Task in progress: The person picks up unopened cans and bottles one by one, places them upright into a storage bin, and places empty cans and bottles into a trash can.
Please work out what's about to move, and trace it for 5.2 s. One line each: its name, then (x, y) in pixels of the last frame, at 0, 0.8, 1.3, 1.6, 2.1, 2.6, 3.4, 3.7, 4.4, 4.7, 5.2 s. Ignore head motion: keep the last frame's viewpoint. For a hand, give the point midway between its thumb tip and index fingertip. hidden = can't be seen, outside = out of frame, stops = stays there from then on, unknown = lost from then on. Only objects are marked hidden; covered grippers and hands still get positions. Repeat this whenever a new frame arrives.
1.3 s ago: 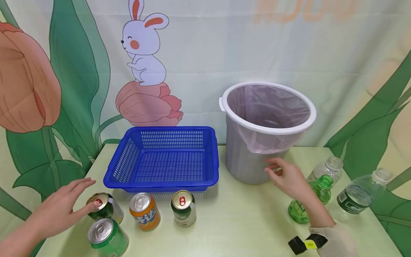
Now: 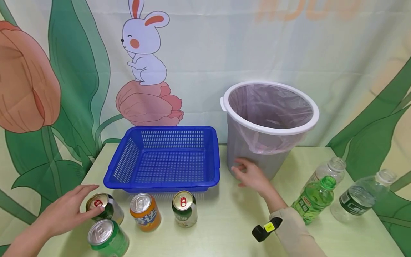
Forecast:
dark green and silver can with gold top: (106, 210) (106, 210) (106, 210) (110, 210) (110, 209) (109, 210) (105, 209) (103, 209) (99, 205) (96, 198) (92, 190)
left hand: (110, 189) (116, 192) (120, 196) (120, 197) (120, 199) (118, 199) (114, 201) (112, 200) (107, 197) (105, 191) (102, 181)
right hand: (225, 161) (216, 157) (212, 156) (211, 157) (210, 158) stops

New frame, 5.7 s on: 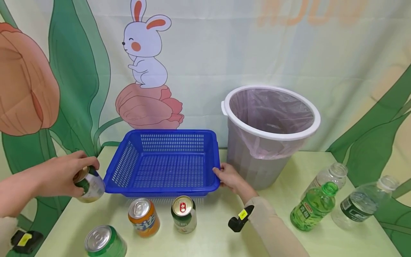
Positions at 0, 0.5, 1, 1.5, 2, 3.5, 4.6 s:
dark green and silver can with gold top: (89, 183) (94, 174) (101, 167) (109, 164) (119, 161) (134, 161) (138, 164)
left hand: (101, 176) (105, 166) (112, 160) (118, 155) (127, 152) (141, 153) (146, 156)

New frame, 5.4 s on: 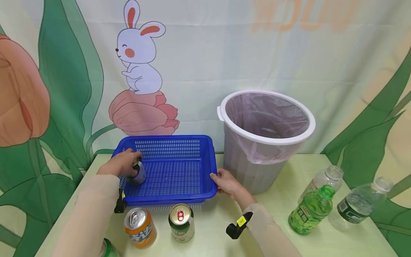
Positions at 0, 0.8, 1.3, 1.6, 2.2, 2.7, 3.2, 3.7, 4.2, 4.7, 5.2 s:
dark green and silver can with gold top: (137, 171) (138, 168) (139, 165) (140, 163) (142, 159) (142, 158) (142, 158) (142, 158) stops
left hand: (144, 161) (143, 158) (144, 154) (145, 152) (146, 149) (146, 148) (146, 147) (146, 147) (145, 144) (146, 139) (153, 139)

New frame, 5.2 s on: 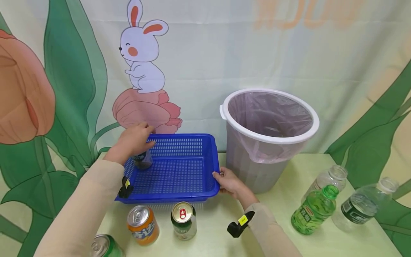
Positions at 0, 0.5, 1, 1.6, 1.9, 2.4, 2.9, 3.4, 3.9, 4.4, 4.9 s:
left hand: (156, 137) (161, 140) (159, 147) (149, 160) (142, 167) (134, 178) (128, 191) (126, 204) (128, 217) (125, 232) (126, 236)

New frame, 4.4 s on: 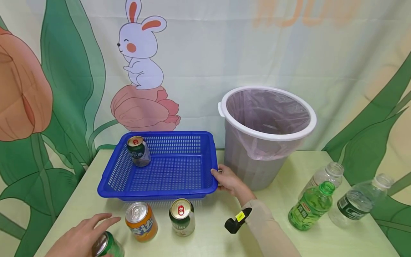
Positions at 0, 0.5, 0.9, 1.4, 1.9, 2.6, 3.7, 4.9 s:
bright green soda can: (107, 247) (107, 247) (109, 247) (109, 246) (110, 246) (109, 243) (102, 234) (99, 214)
left hand: (124, 229) (125, 233) (124, 235) (122, 237) (122, 236) (122, 234) (114, 222) (112, 204)

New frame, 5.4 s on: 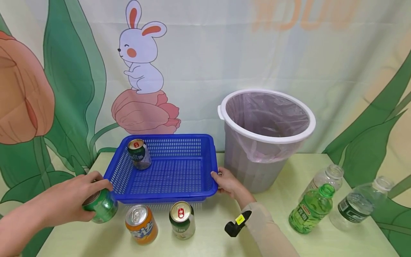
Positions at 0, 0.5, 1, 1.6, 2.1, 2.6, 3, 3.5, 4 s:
bright green soda can: (101, 205) (106, 196) (113, 187) (120, 177) (126, 174) (130, 175) (133, 176) (135, 175) (136, 172)
left hand: (112, 195) (117, 186) (122, 179) (128, 171) (135, 167) (138, 168) (141, 168) (143, 167) (143, 164)

